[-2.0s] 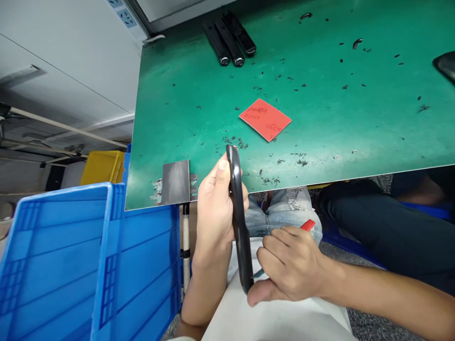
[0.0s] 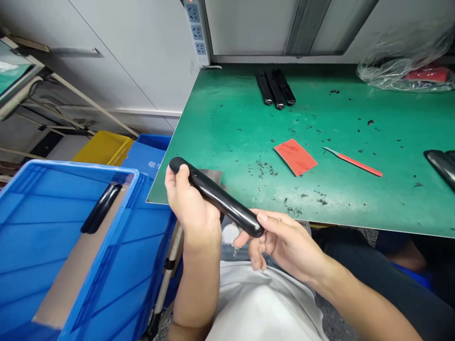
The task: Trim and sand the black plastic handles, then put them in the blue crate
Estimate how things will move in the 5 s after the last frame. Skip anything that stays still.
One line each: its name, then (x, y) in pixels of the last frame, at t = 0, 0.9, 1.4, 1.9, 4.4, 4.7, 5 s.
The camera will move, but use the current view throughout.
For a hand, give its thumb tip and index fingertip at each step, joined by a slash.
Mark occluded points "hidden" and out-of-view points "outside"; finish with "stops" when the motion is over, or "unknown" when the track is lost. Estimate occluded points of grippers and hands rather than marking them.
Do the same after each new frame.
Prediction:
black plastic handle: (217, 197) (222, 212) (255, 211) (245, 230) hidden hidden (193, 220)
red sandpaper sheet: (296, 157) (306, 146) (248, 270) (326, 161) (243, 230) (273, 179) (330, 153)
left hand: (187, 165)/(178, 162) (213, 169)/(228, 165) (261, 177)/(264, 174) (248, 200)/(246, 188) unknown
right hand: (255, 214)/(235, 227) (303, 146)/(305, 129) (266, 221)/(261, 194) (339, 148)/(323, 123) (240, 238)/(229, 216) (288, 174)/(271, 169) (289, 205)/(296, 165)

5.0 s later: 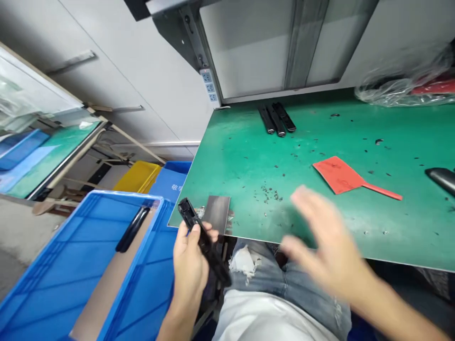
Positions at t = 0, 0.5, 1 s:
black plastic handle: (205, 242) (243, 207) (238, 228)
left hand: (206, 217)/(201, 213) (182, 250)/(169, 240) (177, 251)/(172, 242)
right hand: (288, 231)/(292, 193) (252, 224)/(236, 210) (251, 218)/(236, 202)

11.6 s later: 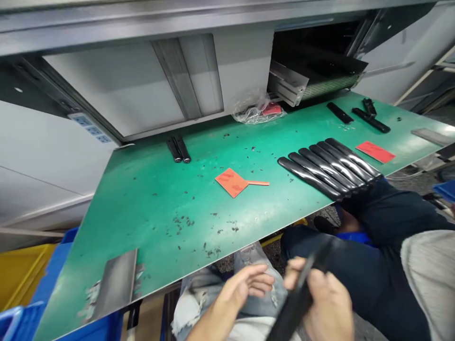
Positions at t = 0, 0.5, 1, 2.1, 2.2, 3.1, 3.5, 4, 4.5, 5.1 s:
black plastic handle: (299, 298) (160, 275) (164, 253) (147, 255) (148, 256) (147, 258) (136, 269) (146, 276) (152, 275) (154, 286)
red-handled trimming knife: (254, 183) (251, 183) (266, 230) (183, 264) (184, 263) (181, 285) (147, 306) (176, 284) (181, 274) (191, 275)
left hand: (258, 281)/(266, 263) (152, 251)/(173, 228) (149, 234)/(168, 218) (137, 237)/(156, 232) (137, 236)/(156, 232) (132, 236)/(150, 229) (154, 289)/(150, 266) (149, 296)/(161, 274) (151, 297)/(167, 273) (159, 294)/(164, 269)
right hand: (302, 271)/(286, 268) (253, 186)/(251, 182) (250, 220)/(245, 232) outside/(180, 282) outside/(182, 282) (148, 330)/(171, 308) outside/(148, 313) outside/(171, 301) outside/(184, 298) (140, 329)/(176, 304)

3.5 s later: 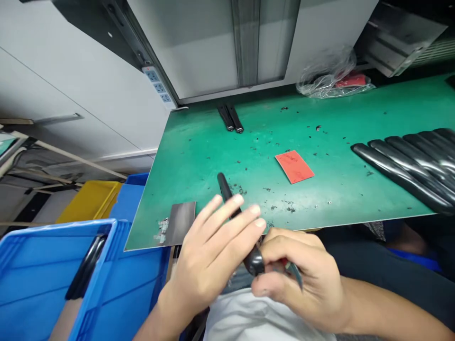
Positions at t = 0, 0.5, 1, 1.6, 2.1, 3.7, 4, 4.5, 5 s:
black plastic handle: (240, 223) (242, 232) (245, 232) (249, 244) (258, 271) hidden (275, 287) (269, 274) (264, 265)
red-handled trimming knife: (293, 268) (301, 253) (303, 245) (312, 249) (330, 255) (337, 282) (327, 259) (323, 256) (318, 257)
left hand: (242, 246)/(258, 224) (244, 251)/(263, 235) (244, 252)/(264, 236) (250, 252)/(263, 232) (265, 289)/(276, 252) unknown
right hand: (266, 301)/(267, 271) (254, 324)/(270, 264) (255, 300)/(282, 266) (249, 280)/(278, 270) outside/(301, 279) outside/(312, 304) outside/(303, 285) (278, 325)/(296, 279) (280, 307)/(287, 278)

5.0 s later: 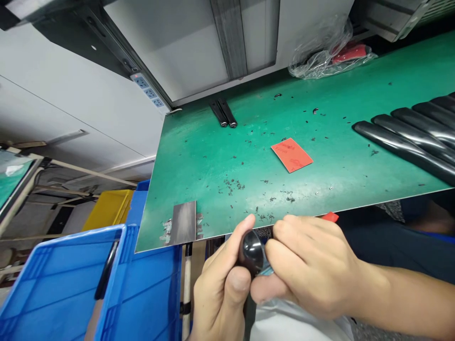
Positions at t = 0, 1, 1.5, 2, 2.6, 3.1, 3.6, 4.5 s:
black plastic handle: (251, 256) (246, 288) hidden hidden (219, 232) (210, 227) (209, 267) (225, 273)
red-handled trimming knife: (299, 243) (291, 253) (286, 265) (282, 277) (279, 271) (278, 282) (297, 270) (296, 269)
left hand: (240, 271)/(244, 222) (236, 225)/(245, 203) unknown
right hand: (257, 297)/(277, 267) (249, 292)/(269, 276) (245, 305)/(269, 291) outside/(270, 308) (238, 288)/(264, 289) (252, 270)/(249, 247) (281, 288)/(265, 266) outside/(275, 295)

